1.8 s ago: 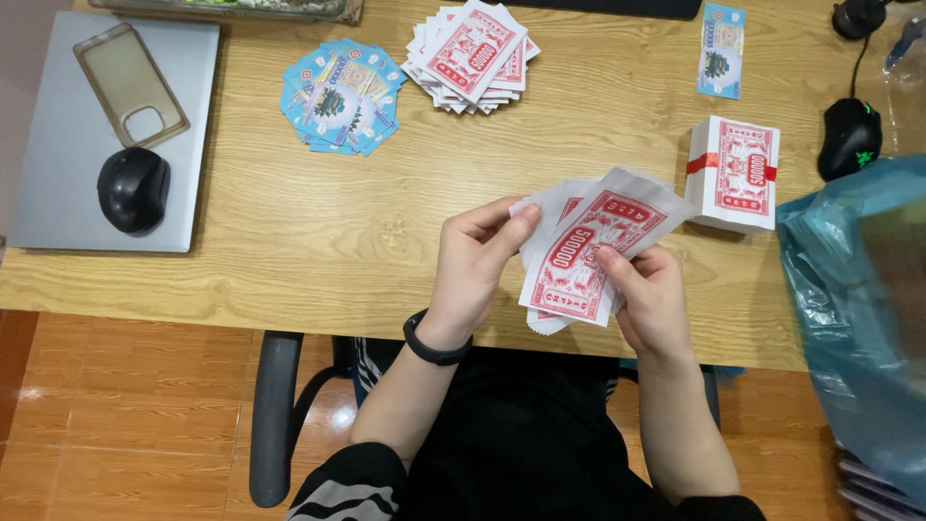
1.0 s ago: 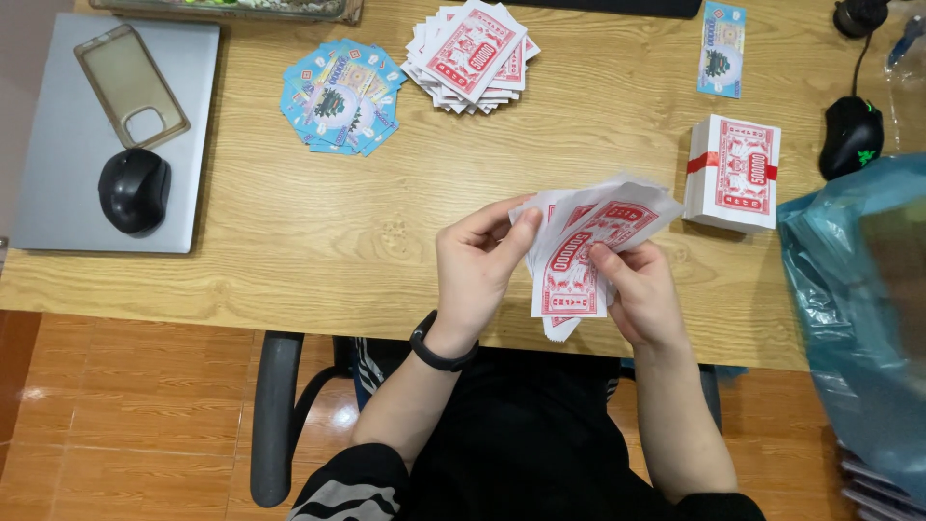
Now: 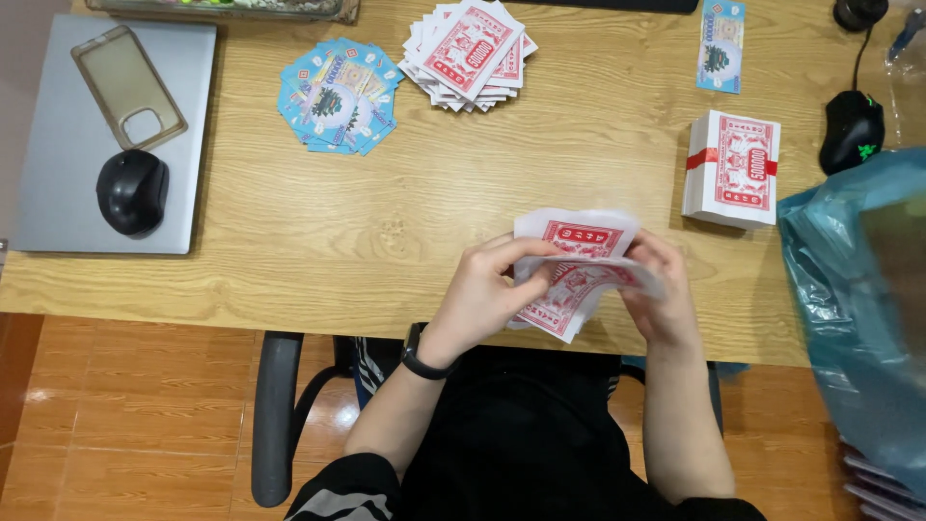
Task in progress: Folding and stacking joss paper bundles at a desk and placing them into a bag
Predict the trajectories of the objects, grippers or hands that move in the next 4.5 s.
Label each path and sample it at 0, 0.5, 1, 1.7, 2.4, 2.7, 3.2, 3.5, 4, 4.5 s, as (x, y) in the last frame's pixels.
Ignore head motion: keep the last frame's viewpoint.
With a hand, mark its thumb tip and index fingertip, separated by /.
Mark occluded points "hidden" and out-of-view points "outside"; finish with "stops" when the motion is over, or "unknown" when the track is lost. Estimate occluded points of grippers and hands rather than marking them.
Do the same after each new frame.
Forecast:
red-and-white joss paper sheaf: (596, 272) (597, 198) (541, 185) (493, 163) (466, 33) (470, 41) stops
red-and-white joss paper sheaf: (570, 260) (522, 292) (517, 293) (517, 293) (517, 293) (517, 293) (523, 288) (518, 294) (559, 244) (639, 244)
left hand: (548, 267)/(560, 251) (506, 252)/(488, 200) (516, 201)/(512, 164) (483, 169)/(472, 152) (450, 212)/(454, 198) (454, 216)/(455, 198) (523, 362)/(547, 308) (498, 334)/(527, 307) (570, 334)/(579, 278) (533, 307)/(539, 259)
right hand: (640, 245)/(608, 229) (616, 198)/(628, 190) (558, 191)/(561, 176) (508, 198)/(511, 180) (486, 63)/(489, 65) (529, 84)/(532, 102) (576, 179)/(566, 182) (591, 216)/(577, 216) (575, 246)/(574, 231) (652, 235)/(657, 223)

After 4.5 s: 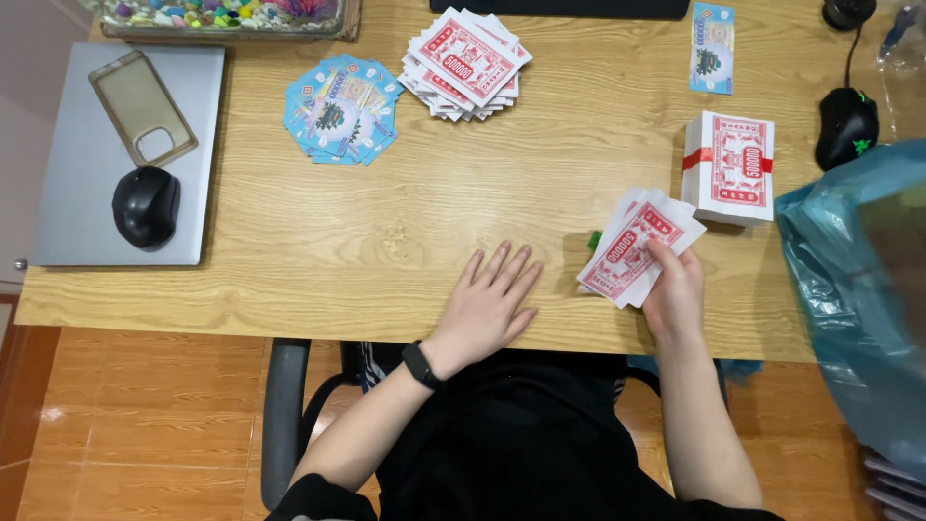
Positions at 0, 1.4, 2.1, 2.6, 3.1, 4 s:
red-and-white joss paper sheaf: (638, 249) (610, 240) (608, 247) (606, 250) (538, 195) (488, 188)
left hand: (535, 313)/(540, 266) (563, 198)/(565, 185) (561, 209)/(561, 191) (560, 210)/(566, 192) (503, 205)/(516, 184) (463, 182)/(461, 166)
right hand: (650, 240)/(655, 228) (624, 225)/(635, 199) (622, 232)/(629, 205) (620, 235)/(624, 209) (547, 197)/(554, 180) (515, 211)/(514, 203)

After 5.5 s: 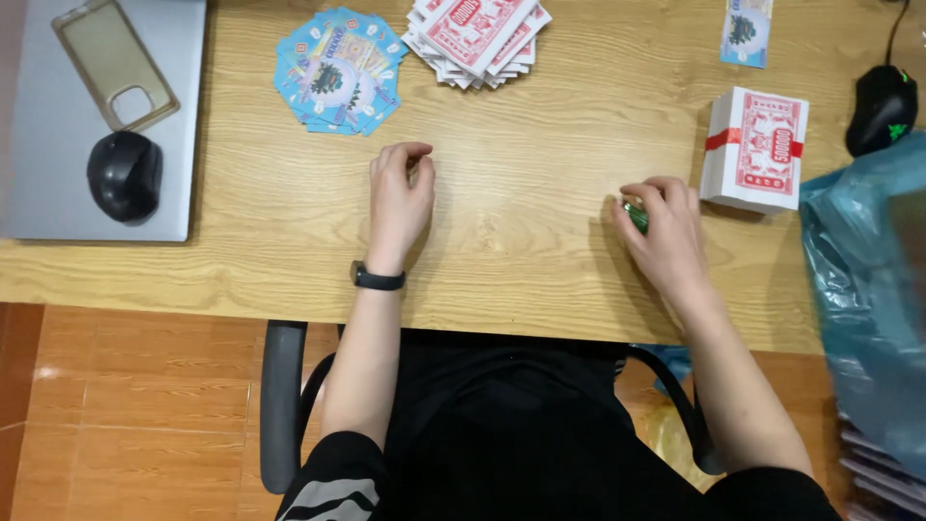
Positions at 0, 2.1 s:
green lighter: (635, 216) (707, 77)
blue plastic bag: (872, 289) outside
left hand: (428, 163)/(430, 153) (443, 168)/(457, 186)
right hand: (613, 210)/(620, 194) outside

